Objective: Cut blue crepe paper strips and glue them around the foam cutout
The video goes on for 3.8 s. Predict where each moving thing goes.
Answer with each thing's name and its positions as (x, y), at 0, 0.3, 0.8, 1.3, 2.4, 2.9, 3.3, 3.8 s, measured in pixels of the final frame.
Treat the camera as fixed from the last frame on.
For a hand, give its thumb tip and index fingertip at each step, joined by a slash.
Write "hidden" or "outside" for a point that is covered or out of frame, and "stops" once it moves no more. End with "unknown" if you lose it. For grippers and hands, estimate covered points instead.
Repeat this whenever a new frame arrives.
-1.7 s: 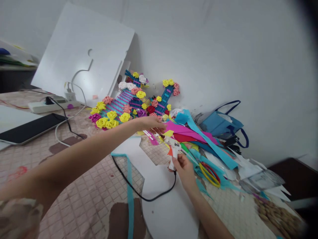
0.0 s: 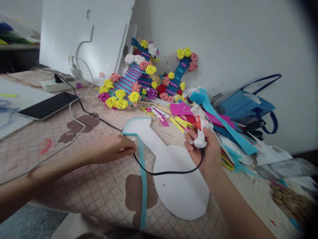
white hot glue gun: (202, 126) (188, 136) (185, 137) (181, 136) (171, 137) (162, 141) (156, 143) (153, 143)
narrow blue crepe paper strip: (144, 173) (144, 173) (144, 173) (139, 171) (129, 166) (125, 167) (124, 167) (122, 169)
left hand: (133, 151)/(135, 155) (132, 151)/(133, 154) (132, 155)/(135, 155) (138, 143)/(143, 145) (136, 156)/(138, 162) (134, 156)/(136, 164) (134, 160)/(133, 167) (134, 164)/(132, 168)
right hand: (202, 128)/(196, 129) (186, 136)/(184, 138) (182, 141)/(181, 147) (177, 142)/(177, 151) (166, 145)/(167, 149) (158, 152)/(158, 149) (156, 153)/(155, 152) (155, 152)/(156, 153)

